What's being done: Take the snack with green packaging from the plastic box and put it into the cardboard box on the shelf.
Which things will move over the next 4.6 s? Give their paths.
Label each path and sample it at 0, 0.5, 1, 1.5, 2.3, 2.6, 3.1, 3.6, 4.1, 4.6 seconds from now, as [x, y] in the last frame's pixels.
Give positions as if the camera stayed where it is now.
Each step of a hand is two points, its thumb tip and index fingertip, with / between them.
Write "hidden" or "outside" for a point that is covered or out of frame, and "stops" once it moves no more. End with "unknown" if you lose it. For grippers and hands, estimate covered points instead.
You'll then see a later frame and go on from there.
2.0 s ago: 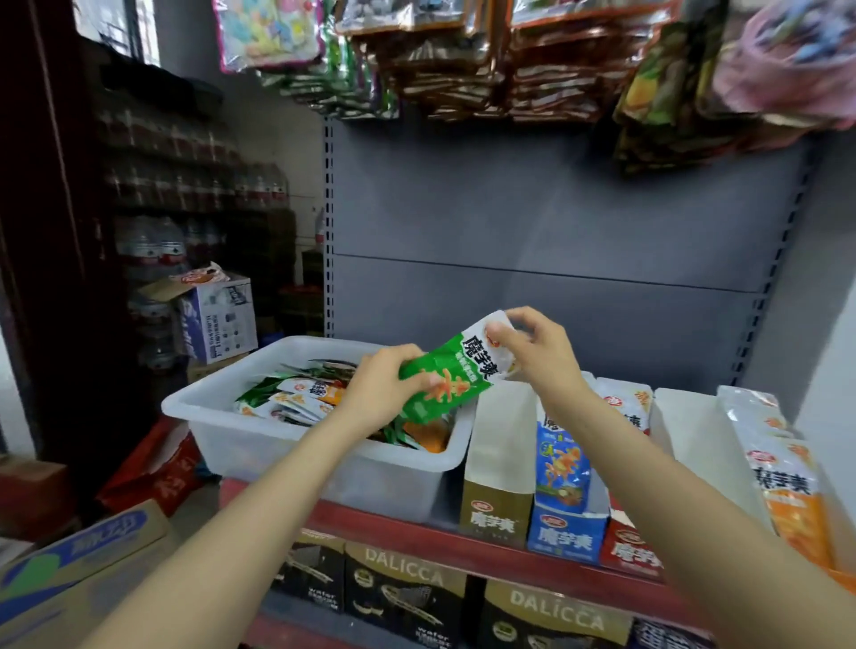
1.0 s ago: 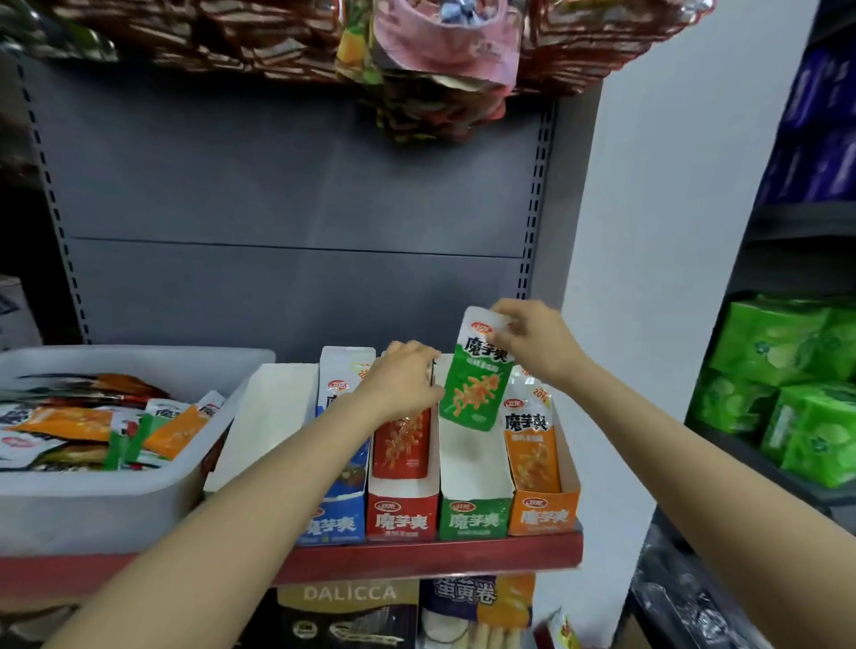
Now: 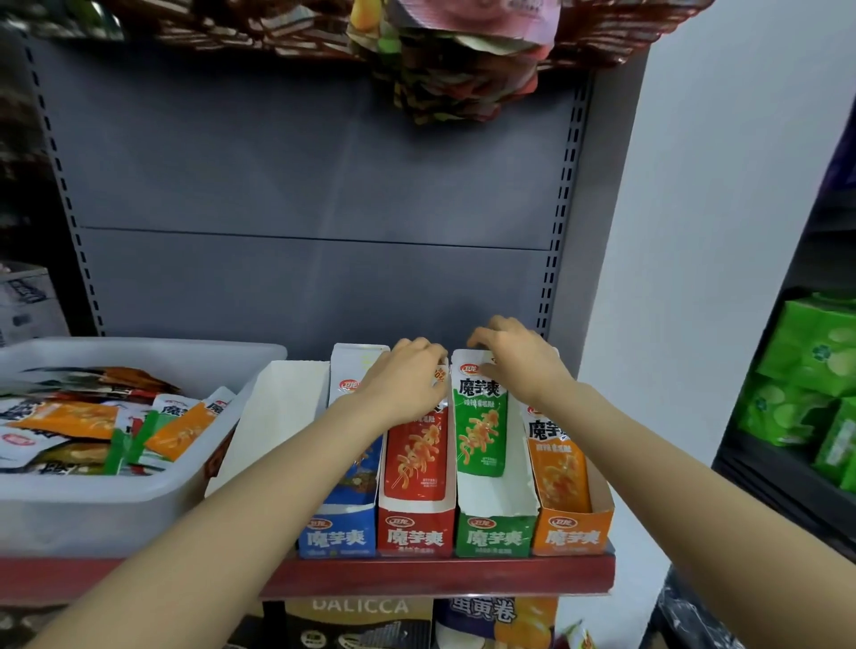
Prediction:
orange-yellow snack packet: [187, 426] [187, 426] [187, 426] [145, 419] [409, 368] [518, 360] [572, 395] [559, 439] [557, 453] [547, 462]
left hand: [444, 371]/[445, 346] [291, 347]/[299, 345] [113, 428]/[83, 433] [89, 402]/[88, 412] [396, 350]/[387, 300] [564, 378]/[547, 343] [558, 399]/[553, 355] [541, 448]/[525, 382] [532, 433]/[520, 378] [230, 351]/[235, 351]
right hand: [478, 357]/[467, 335] [332, 356]/[330, 348] [114, 441]/[153, 411] [129, 396]/[127, 387] [424, 333]/[443, 271] [543, 327]/[516, 339] [588, 363]/[581, 324] [566, 417]/[549, 368] [552, 423]/[542, 373] [299, 375]/[288, 352]

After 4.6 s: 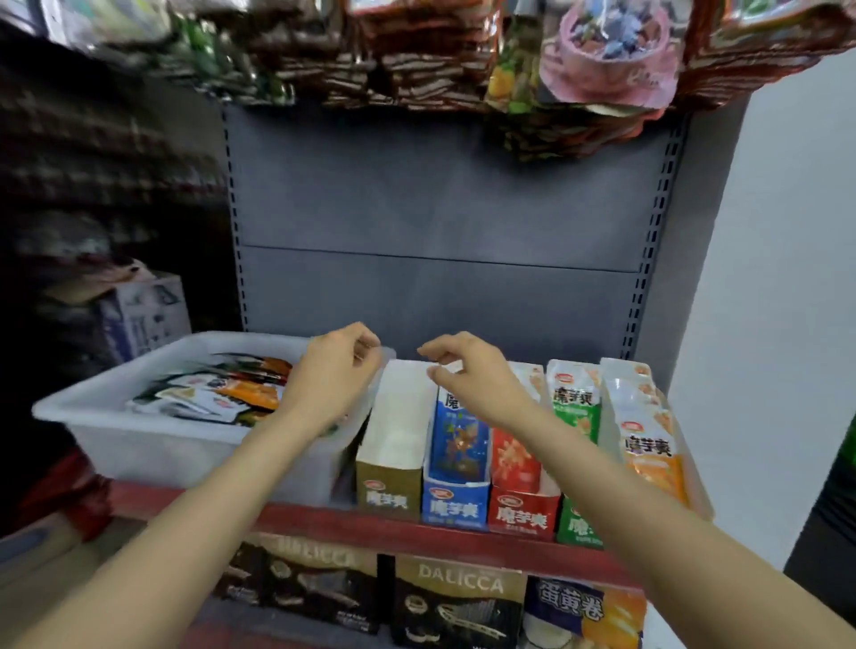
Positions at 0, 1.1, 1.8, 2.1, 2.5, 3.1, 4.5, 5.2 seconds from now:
green snack packet: hidden [309, 350] [464, 350] [550, 351] [591, 386] [576, 431] [569, 421] [569, 421]
green snack packet: hidden [303, 407] [303, 407] [303, 407] [303, 407] [303, 407] [288, 405] [324, 357]
left hand: [377, 346]/[378, 346] [288, 355]/[262, 322] [453, 412]/[461, 375] [494, 407]/[490, 359] [550, 405]/[547, 389] [556, 429]/[544, 380] [267, 407]/[263, 381] [326, 352]/[321, 315]
right hand: [429, 368]/[418, 350] [343, 320]/[321, 319] [482, 342]/[471, 329] [568, 339]/[558, 317] [606, 372]/[596, 355] [578, 398]/[561, 364] [294, 389]/[306, 376] [352, 358]/[348, 301]

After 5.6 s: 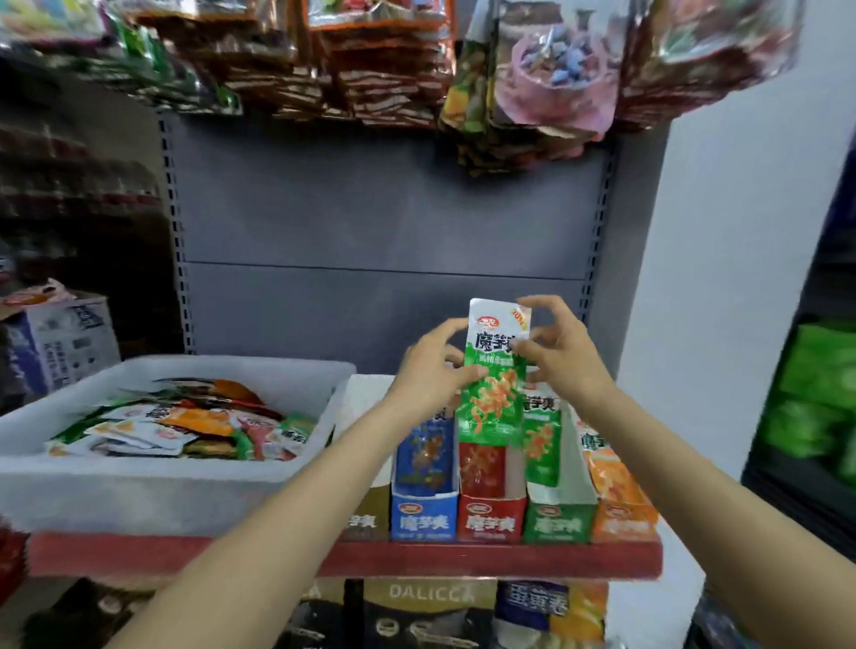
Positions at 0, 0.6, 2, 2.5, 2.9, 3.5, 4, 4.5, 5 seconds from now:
green snack packet: [494, 372] [546, 398] [530, 426] [530, 426] [530, 426] [530, 426] [530, 426] [530, 426] hidden
green snack packet: hidden hidden hidden [177, 417] [164, 403] [313, 366] [562, 392] [573, 396] [556, 435]
left hand: [486, 371]/[480, 324] [529, 430]/[522, 387] [222, 426]/[217, 406] [213, 419]/[207, 420] [208, 365]/[210, 392] [315, 348]/[286, 330] [523, 407]/[495, 396] [532, 425]/[533, 414] [530, 426]/[514, 397]
right hand: [511, 342]/[516, 307] [564, 371]/[563, 343] [243, 426]/[259, 421] [246, 433]/[239, 415] [257, 391]/[228, 384] [386, 366]/[389, 366] [564, 371]/[579, 356] [554, 371]/[563, 347] [553, 398]/[545, 367]

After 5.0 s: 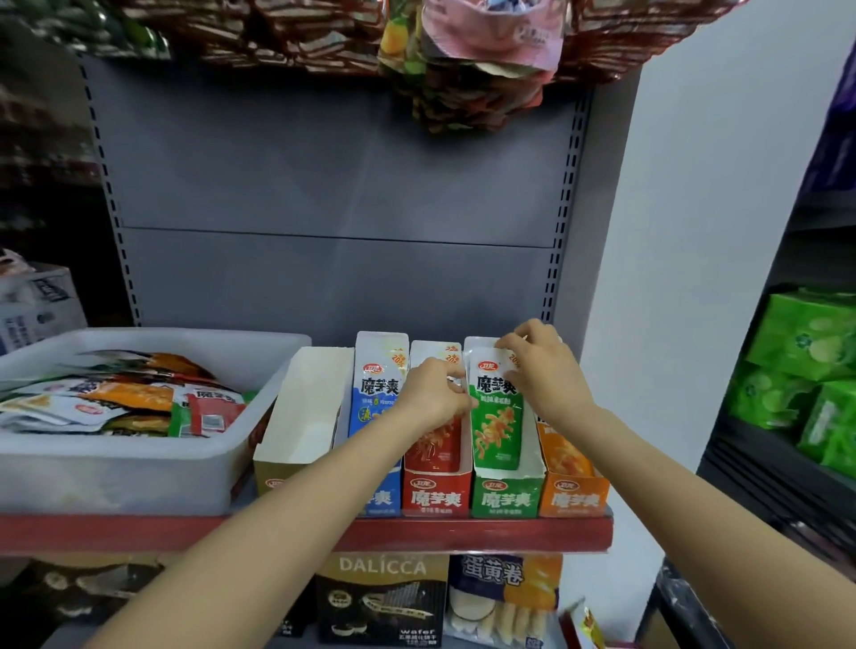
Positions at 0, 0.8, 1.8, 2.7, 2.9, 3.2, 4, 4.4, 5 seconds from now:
green snack packet: [496, 408] [466, 412] stops
red snack packet: [211, 412] [207, 421] [258, 343] [431, 413] [430, 409] [415, 414] stops
green snack packet: hidden hidden [222, 416] [222, 416] [222, 416] [222, 416] [226, 422] [209, 385] [317, 334]
orange-yellow snack packet: [134, 395] [134, 395] [134, 395] [134, 395] [134, 395] [134, 395] [134, 395] [144, 362] [153, 398]
left hand: [478, 399]/[466, 369] [141, 394]/[136, 372] [250, 340]/[254, 282] [415, 355]/[422, 337] [415, 351]/[418, 329] [335, 354]/[343, 337] [129, 417]/[124, 379] [118, 387]/[120, 391] [315, 361]/[300, 307]
right hand: [507, 370]/[500, 338] [163, 391]/[184, 382] [288, 351]/[290, 282] [456, 360]/[449, 346] [455, 352]/[449, 338] [382, 358]/[378, 336] [174, 414]/[187, 398] [228, 347]/[221, 339] [335, 340]/[340, 296]

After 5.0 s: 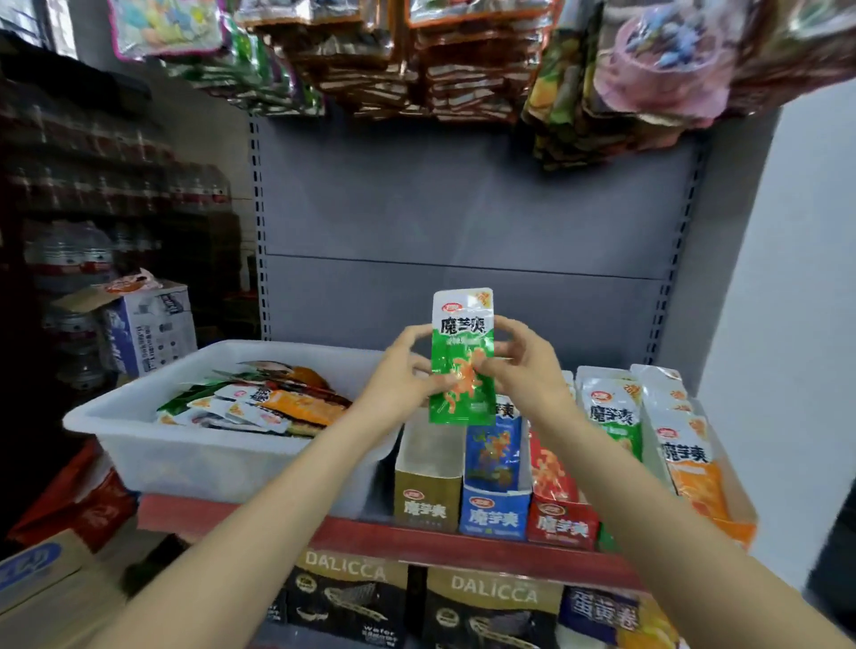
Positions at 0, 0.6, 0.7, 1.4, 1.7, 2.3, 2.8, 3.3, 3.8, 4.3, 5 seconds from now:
green snack packet: [463, 357] [638, 389] [632, 403] [620, 454] [620, 454] [620, 454] [620, 454] [620, 454] [620, 454] hidden hidden
green snack packet: hidden [369, 424] [369, 424] [369, 424] [369, 424] [369, 424] [358, 356] [548, 385] [623, 412] [618, 443] [623, 458]
left hand: [456, 382]/[440, 331] [617, 393]/[608, 366] [614, 402]/[597, 378] [556, 385]/[556, 373] [373, 371]/[380, 359] [282, 417]/[281, 395] [337, 347]/[341, 346] [530, 367]/[528, 348] [599, 434]/[590, 397] [598, 449]/[587, 407] [364, 380]/[373, 353]
right hand: [475, 364]/[478, 322] [645, 400]/[667, 330] [637, 410]/[654, 344] [584, 392]/[581, 362] [421, 376]/[409, 359] [333, 404]/[337, 417] [395, 311]/[380, 311] [554, 390]/[564, 313] [634, 416]/[631, 348] [622, 442]/[619, 378] [440, 386]/[428, 363]

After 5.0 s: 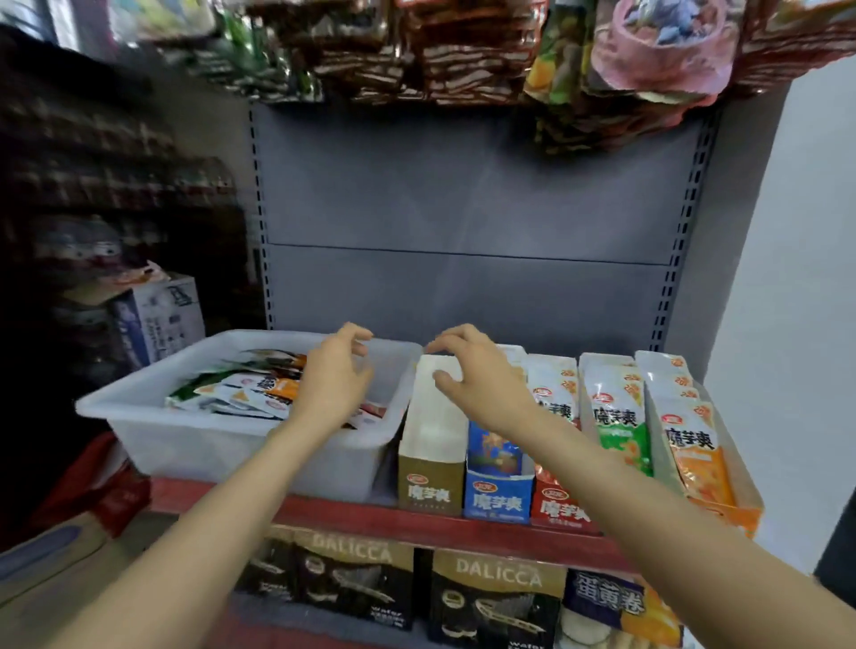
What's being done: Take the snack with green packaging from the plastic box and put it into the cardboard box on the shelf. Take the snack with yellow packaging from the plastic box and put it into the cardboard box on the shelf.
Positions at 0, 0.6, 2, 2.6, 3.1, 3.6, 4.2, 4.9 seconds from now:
orange-yellow snack packet: [282, 388] hidden [704, 379] [695, 436] [710, 449] hidden hidden hidden
left hand: [360, 366]/[369, 339] [267, 395]/[253, 375] [641, 386]/[629, 353] [668, 440]/[661, 409] [542, 370]/[552, 360] [281, 342]/[280, 319] [253, 378]/[255, 363] [263, 370]/[256, 367]
right hand: [435, 371]/[423, 349] [291, 391]/[309, 396] [706, 381]/[711, 320] [689, 441]/[684, 371] [576, 389]/[561, 367] [319, 358]/[318, 326] [288, 371]/[282, 364] [300, 364]/[297, 366]

